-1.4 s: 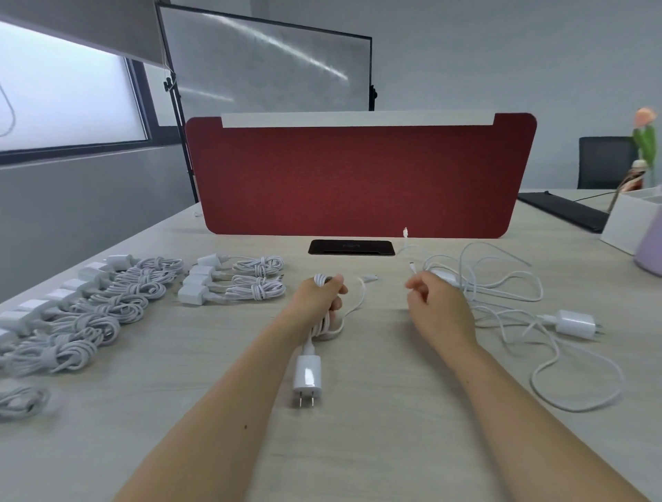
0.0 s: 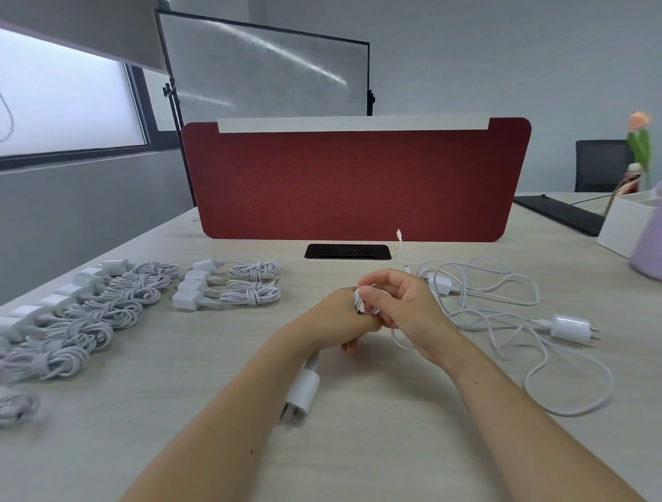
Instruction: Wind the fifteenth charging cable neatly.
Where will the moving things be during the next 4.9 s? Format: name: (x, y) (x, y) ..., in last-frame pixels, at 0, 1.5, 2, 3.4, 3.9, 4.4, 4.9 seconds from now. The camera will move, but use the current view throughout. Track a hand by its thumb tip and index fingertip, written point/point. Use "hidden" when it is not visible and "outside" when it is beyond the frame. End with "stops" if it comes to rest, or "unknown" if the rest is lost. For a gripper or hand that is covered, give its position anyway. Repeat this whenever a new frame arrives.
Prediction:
white charger with cable: (360, 306) (339, 287) (370, 299) (351, 289) (355, 309) (361, 293) (353, 303)
left hand: (373, 322)/(381, 323) (339, 250)/(328, 278) (366, 263)/(366, 296) (341, 250)/(331, 281) (360, 262)/(338, 297) (343, 249)/(350, 269) (354, 268)/(354, 264)
right hand: (361, 290)/(360, 286) (348, 304)/(343, 324) (370, 267)/(377, 283) (349, 318)/(332, 318) (356, 282)/(354, 303) (365, 297)/(353, 298) (356, 278)/(354, 298)

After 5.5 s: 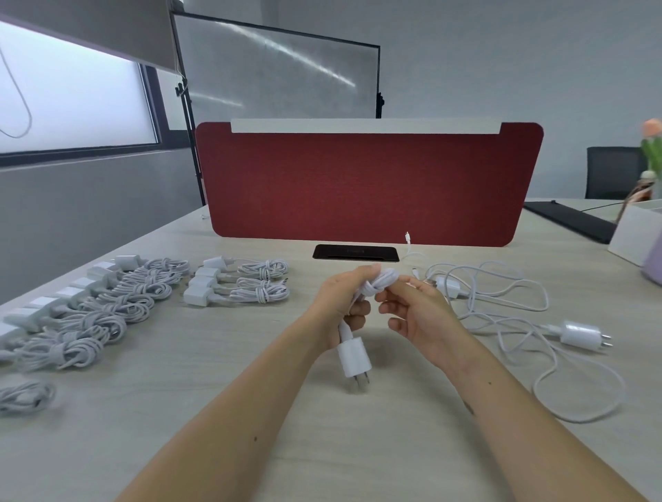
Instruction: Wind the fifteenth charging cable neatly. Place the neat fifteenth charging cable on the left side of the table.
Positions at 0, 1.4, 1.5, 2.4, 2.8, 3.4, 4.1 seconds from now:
white charger with cable: (364, 292) (368, 299) (369, 299) (370, 306) (357, 308) (259, 311) (239, 304)
left hand: (379, 268)/(377, 285) (373, 283)/(369, 297) (374, 282)/(367, 298) (362, 290)/(364, 315) (346, 293)/(329, 311) (245, 287)/(245, 293) (345, 287)/(355, 283)
right hand: (382, 280)/(378, 282) (381, 291)/(371, 294) (384, 289)/(370, 297) (398, 289)/(382, 293) (366, 305)/(365, 297) (268, 313)/(282, 305) (400, 298)/(391, 292)

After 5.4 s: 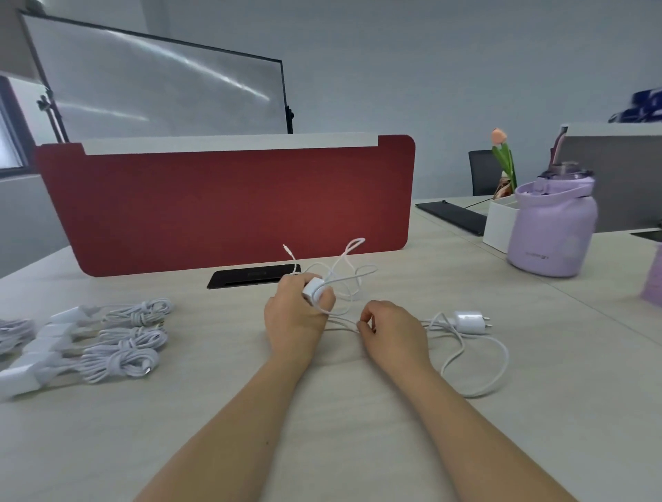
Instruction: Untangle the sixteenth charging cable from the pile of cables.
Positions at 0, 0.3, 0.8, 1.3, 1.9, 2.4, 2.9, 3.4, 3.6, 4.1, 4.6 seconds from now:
white charger with cable: (333, 288) (303, 309) (299, 321) (285, 316) (265, 307) (254, 333) (243, 343) (243, 344) (237, 350) stops
left hand: (326, 289)/(320, 282) (282, 312)/(278, 305) (276, 348)/(274, 336) (259, 336)/(256, 347) (231, 335)/(250, 337) (249, 311)/(264, 338) (253, 317)/(260, 329) (214, 309)/(226, 310) (192, 318)/(208, 319) (207, 305)/(234, 318) (240, 296)/(252, 354)
right hand: (364, 317)/(364, 319) (371, 322)/(368, 324) (378, 312)/(358, 296) (289, 334)/(264, 334) (298, 292)/(292, 293) (281, 320)/(265, 317) (278, 326)/(264, 323) (265, 341)/(258, 346) (265, 347)/(269, 352) (258, 326)/(269, 328) (247, 329)/(272, 344)

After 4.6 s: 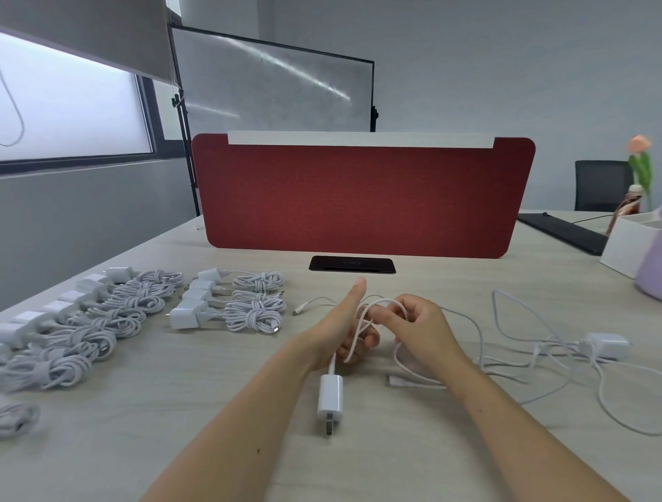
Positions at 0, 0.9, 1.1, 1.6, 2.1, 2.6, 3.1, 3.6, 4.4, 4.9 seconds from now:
white charger with cable: (358, 329) (338, 317) (330, 324) (334, 335) (362, 330) (349, 320) (328, 317) (325, 332) (361, 331) (343, 314)
left hand: (365, 278)/(374, 331) (318, 276)/(346, 284) (305, 277)/(330, 284) (324, 274)/(342, 300) (386, 287)/(383, 328) (357, 282)/(374, 302) (307, 277)/(327, 281) (313, 273)/(327, 293) (384, 301)/(381, 333) (338, 277)/(359, 291)
right hand: (369, 308)/(388, 326) (368, 339)/(356, 325) (368, 343)/(357, 339) (374, 324)/(376, 334) (383, 301)/(382, 301) (385, 307)/(374, 293) (361, 332)/(351, 327) (365, 322)/(363, 324) (389, 305)/(387, 303) (386, 306)/(379, 304)

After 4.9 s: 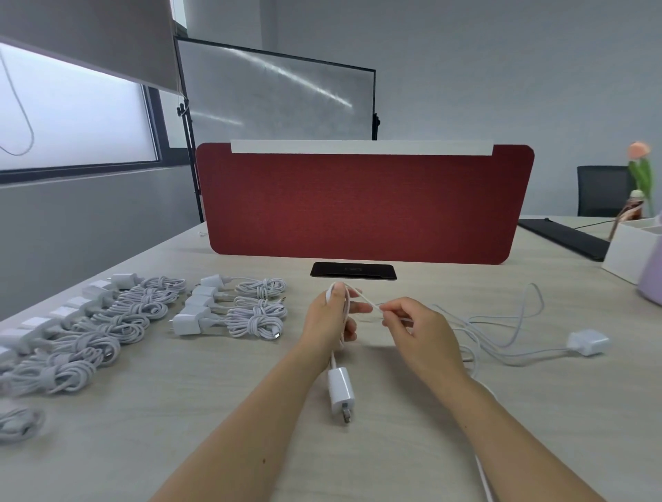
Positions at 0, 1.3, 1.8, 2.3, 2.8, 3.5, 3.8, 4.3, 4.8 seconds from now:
white charger with cable: (343, 321) (325, 335) (361, 333) (363, 329) (339, 321) (341, 343) (358, 343) (375, 340) (381, 312)
left hand: (338, 284)/(359, 298) (320, 279)/(336, 300) (365, 287)/(383, 339) (387, 302)/(385, 331) (322, 282)/(348, 289) (356, 288)/(361, 323) (381, 300)/(399, 351) (386, 362)/(393, 356) (397, 312)/(369, 302)
right hand: (386, 312)/(379, 311) (379, 335)/(391, 335) (380, 304)/(377, 311) (393, 301)/(379, 308) (365, 328)/(358, 319) (376, 317)/(368, 329) (380, 313)/(393, 315) (373, 319)/(367, 321) (392, 292)/(384, 294)

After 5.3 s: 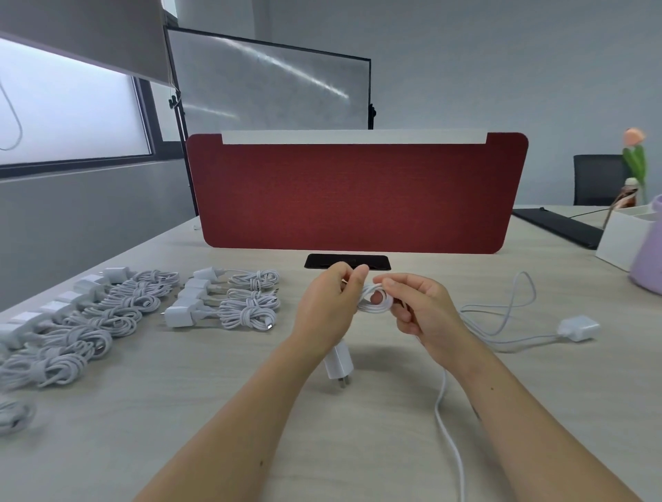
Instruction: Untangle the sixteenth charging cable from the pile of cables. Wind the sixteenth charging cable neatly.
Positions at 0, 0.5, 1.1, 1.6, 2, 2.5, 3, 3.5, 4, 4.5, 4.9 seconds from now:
white charger with cable: (369, 300) (368, 302) (349, 303) (368, 307) (344, 294) (363, 310) (360, 297) (355, 310) (363, 298) (361, 291) (368, 294)
left hand: (367, 264)/(359, 289) (363, 266)/(349, 292) (354, 266)/(339, 292) (365, 267)/(355, 299) (333, 257)/(325, 287) (364, 277)/(345, 305) (345, 260)/(348, 273) (352, 277)/(350, 272) (340, 260)/(353, 256) (344, 269)/(362, 271) (366, 286)/(374, 277)
right hand: (383, 284)/(373, 284) (376, 289)/(367, 295) (362, 300)/(355, 323) (370, 287)/(369, 302) (339, 321)/(340, 347) (368, 285)/(370, 299) (361, 302)/(351, 315) (356, 300)/(361, 317) (368, 301)/(362, 311) (358, 291)/(346, 312) (370, 294)/(375, 320)

